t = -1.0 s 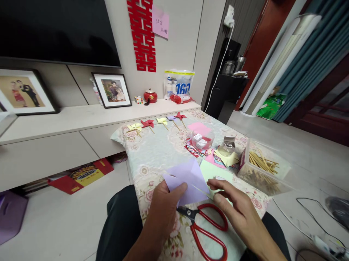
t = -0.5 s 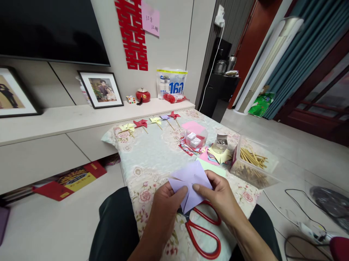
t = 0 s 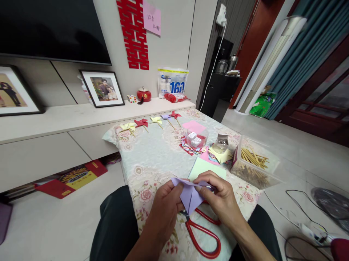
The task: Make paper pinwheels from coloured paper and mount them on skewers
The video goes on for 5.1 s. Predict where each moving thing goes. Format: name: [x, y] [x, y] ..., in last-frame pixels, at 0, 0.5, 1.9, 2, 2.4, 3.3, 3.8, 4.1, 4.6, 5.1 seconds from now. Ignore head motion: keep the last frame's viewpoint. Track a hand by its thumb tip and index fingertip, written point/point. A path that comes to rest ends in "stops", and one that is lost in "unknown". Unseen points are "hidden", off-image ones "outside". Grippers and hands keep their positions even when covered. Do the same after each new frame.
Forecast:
purple paper square: [190, 194] [186, 193] [186, 196] [186, 196] [186, 199] [189, 196] [192, 199] [187, 193] [185, 187] [184, 190]
left hand: [189, 181]/[192, 181] [181, 177]/[186, 177] [189, 183]/[188, 177] [189, 182]/[190, 179] [195, 188]/[197, 186] [191, 190]/[187, 186] [186, 189]/[188, 197] [182, 187]/[183, 191] [182, 184]/[182, 186] [188, 193]/[186, 177]
right hand: [198, 186]/[194, 185] [207, 193]/[188, 185] [194, 192]/[195, 197] [194, 193]/[195, 199] [192, 198]/[185, 189] [192, 187]/[196, 194] [191, 185]/[195, 195] [190, 190]/[197, 201] [189, 191]/[198, 203] [190, 190]/[189, 205]

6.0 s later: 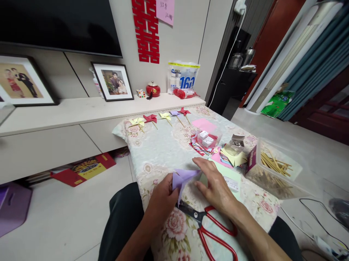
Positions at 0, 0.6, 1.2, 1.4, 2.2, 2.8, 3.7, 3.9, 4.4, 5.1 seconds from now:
purple paper square: [189, 187] [184, 189] [185, 188] [186, 188] [181, 179] [180, 180] [182, 177] [184, 178] [184, 176] [179, 177]
right hand: [199, 181]/[191, 162] [201, 190]/[191, 190] [200, 195]/[190, 190] [199, 195]/[190, 191] [193, 179]/[187, 168] [189, 178]/[186, 165] [190, 177]/[191, 174] [203, 189]/[196, 186] [216, 197]/[202, 182] [231, 188]/[226, 173]

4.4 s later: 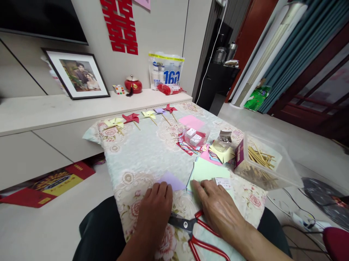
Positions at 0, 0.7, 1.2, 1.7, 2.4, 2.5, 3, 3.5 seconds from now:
purple paper square: [172, 182] [166, 184] [164, 185] [169, 182] [169, 188] [173, 189] [174, 193] [177, 200]
small white box: [222, 183] [221, 182] [217, 177] [217, 179] stops
left hand: [160, 194]/[169, 188] [195, 196]/[201, 193] [193, 189]/[197, 189] [164, 194]/[170, 187] [159, 196]/[167, 190] [163, 198]/[170, 191] [174, 207]/[174, 199] [176, 208]/[168, 204]
right hand: [207, 200]/[192, 186] [222, 187]/[216, 173] [216, 183]/[212, 174] [195, 187]/[189, 178] [187, 194]/[182, 173] [186, 194]/[181, 181] [190, 199]/[181, 200] [182, 206]/[183, 208]

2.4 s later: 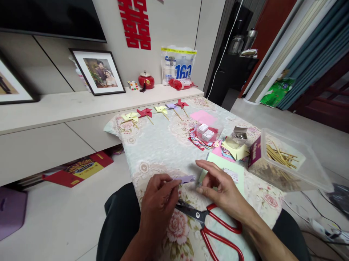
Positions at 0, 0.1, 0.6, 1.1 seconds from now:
purple paper square: [183, 179] [187, 181] [188, 184] [191, 190]
left hand: [174, 185]/[181, 180] [177, 187]/[184, 182] [188, 196]/[188, 190] [191, 198]/[183, 193]
right hand: [201, 186]/[196, 166] [199, 186]/[195, 173] [204, 191]/[195, 191] [196, 196]/[197, 199]

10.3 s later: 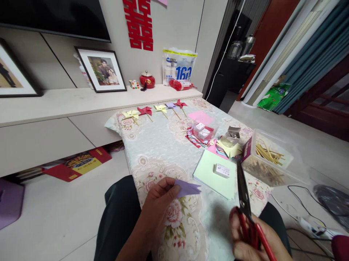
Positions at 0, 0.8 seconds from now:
purple paper square: [185, 188] [196, 203]
red-handled scissors: [247, 213] [221, 186]
left hand: [183, 187]/[179, 185] [185, 193]/[194, 188]
right hand: [230, 241]/[229, 229] [200, 201]/[207, 197]

